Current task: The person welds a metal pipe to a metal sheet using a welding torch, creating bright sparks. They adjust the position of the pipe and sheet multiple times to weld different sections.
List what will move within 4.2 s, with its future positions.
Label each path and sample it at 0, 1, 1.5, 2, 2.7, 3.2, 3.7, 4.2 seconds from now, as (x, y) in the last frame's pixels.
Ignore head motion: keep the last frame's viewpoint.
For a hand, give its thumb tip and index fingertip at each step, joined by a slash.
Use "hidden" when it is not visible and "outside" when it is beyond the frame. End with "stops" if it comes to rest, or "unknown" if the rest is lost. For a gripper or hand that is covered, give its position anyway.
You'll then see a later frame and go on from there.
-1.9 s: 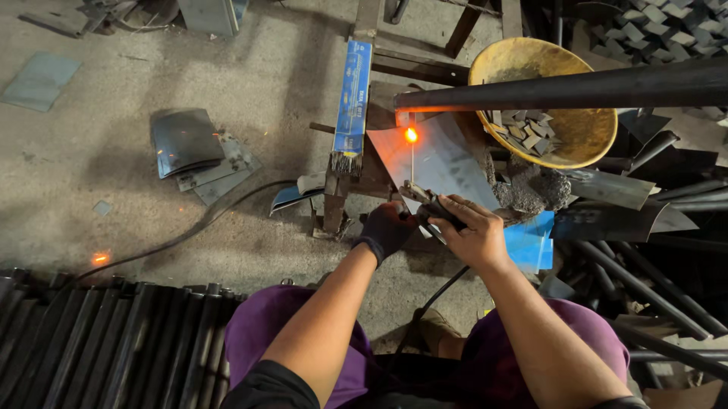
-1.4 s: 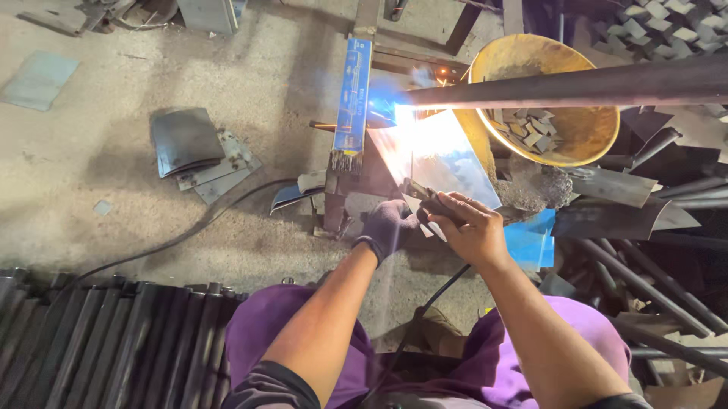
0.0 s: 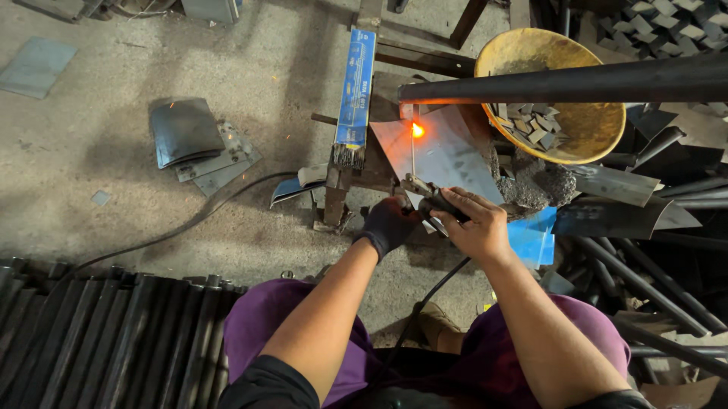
dark metal pipe: (569, 84) (569, 84) (569, 84) (620, 79) (331, 79) (312, 132) (316, 138) (314, 138)
curved metal sheet: (436, 161) (435, 159) (442, 171) (470, 179) (514, 84) (464, 67) (456, 65) (455, 63)
welding electrode holder with cable: (437, 200) (436, 189) (508, 186) (620, 196) (653, 212) (543, 210) (533, 200) (527, 195)
left hand: (424, 213)/(407, 217) (426, 218)/(413, 218) (395, 151)/(386, 137) (568, 109)/(589, 81) (334, 43)/(307, 43) (281, 105)/(260, 105) (277, 115)/(260, 113) (276, 113)/(258, 110)
right hand: (435, 213)/(446, 189) (433, 201)/(442, 180) (510, 197)/(521, 174) (642, 181)/(624, 178) (630, 221)/(662, 187) (510, 235)/(562, 186) (502, 222)/(550, 176) (500, 216)/(543, 173)

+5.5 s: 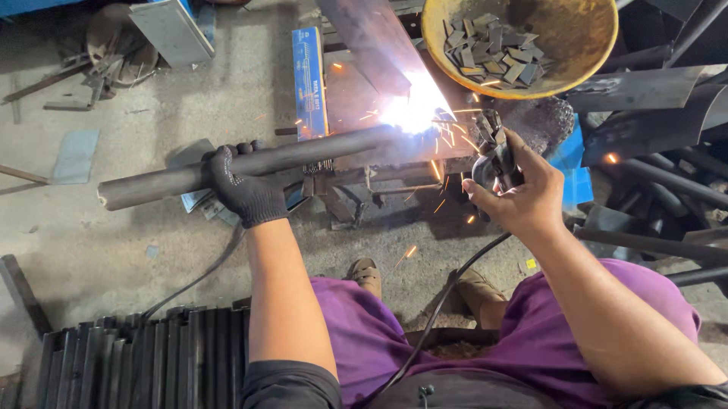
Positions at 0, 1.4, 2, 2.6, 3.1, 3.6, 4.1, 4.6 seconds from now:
curved metal sheet: (378, 41) (382, 50) (388, 50) (389, 50) (389, 50) (388, 52) (385, 52) (415, 54)
welding electrode holder with cable: (496, 153) (497, 155) (495, 156) (491, 152) (489, 152) (492, 150) (484, 154) (511, 141)
left hand: (225, 153)/(218, 154) (225, 154)/(215, 155) (225, 154)/(222, 153) (227, 151)/(218, 152) (227, 150)/(220, 151) (226, 153)/(216, 154) (225, 153)/(220, 151) (282, 161)/(256, 150)
right hand: (467, 185)/(500, 127) (471, 183)/(504, 128) (468, 184)/(501, 127) (467, 184)/(499, 127) (463, 182)/(497, 126) (463, 182)/(501, 125) (460, 182)/(484, 132) (478, 172)/(523, 128)

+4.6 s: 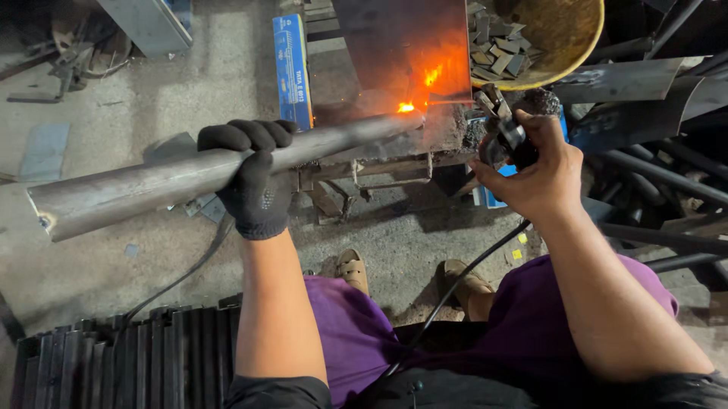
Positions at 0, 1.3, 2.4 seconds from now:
dark metal pipe: (245, 162) (261, 173) (257, 167)
curved metal sheet: (406, 40) (432, 38) (422, 38)
welding electrode holder with cable: (505, 131) (491, 129) (489, 131)
left hand: (271, 154)/(243, 142) (312, 155)/(280, 147) (304, 146)/(272, 135)
right hand: (472, 162)/(517, 117) (464, 162)/(503, 115) (465, 161)/(498, 119)

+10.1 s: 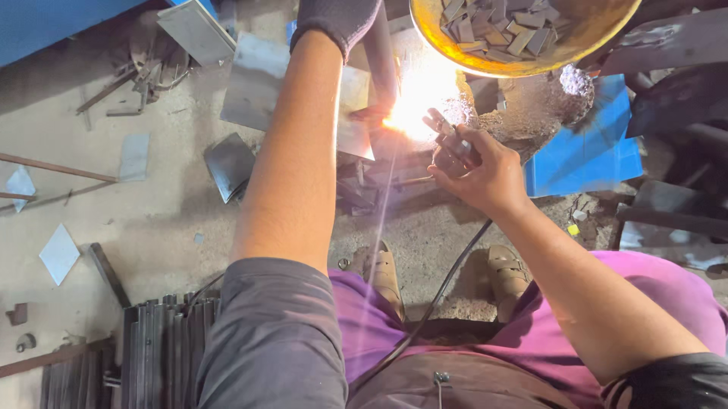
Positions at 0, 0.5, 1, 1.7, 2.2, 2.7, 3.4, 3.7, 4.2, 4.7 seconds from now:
dark metal pipe: hidden hidden (377, 38) (376, 28) (371, 43) (379, 43) (222, 159) (404, 275) (434, 284) (431, 294)
curved metal sheet: hidden hidden (281, 87) (283, 88) (282, 89) (293, 103) (323, 58) (379, 64) (385, 75) (382, 90)
welding electrode holder with cable: (453, 144) (449, 143) (450, 140) (446, 142) (441, 143) (545, 75) (546, 113) (508, 135) (402, 156) (380, 156)
right hand: (434, 170)/(461, 130) (431, 169)/(457, 128) (430, 167)/(458, 124) (427, 166)/(453, 125) (424, 169)/(448, 130) (516, 89)/(552, 70) (516, 137)/(565, 89) (475, 164)/(513, 105) (392, 191)/(393, 131) (380, 187)/(376, 137)

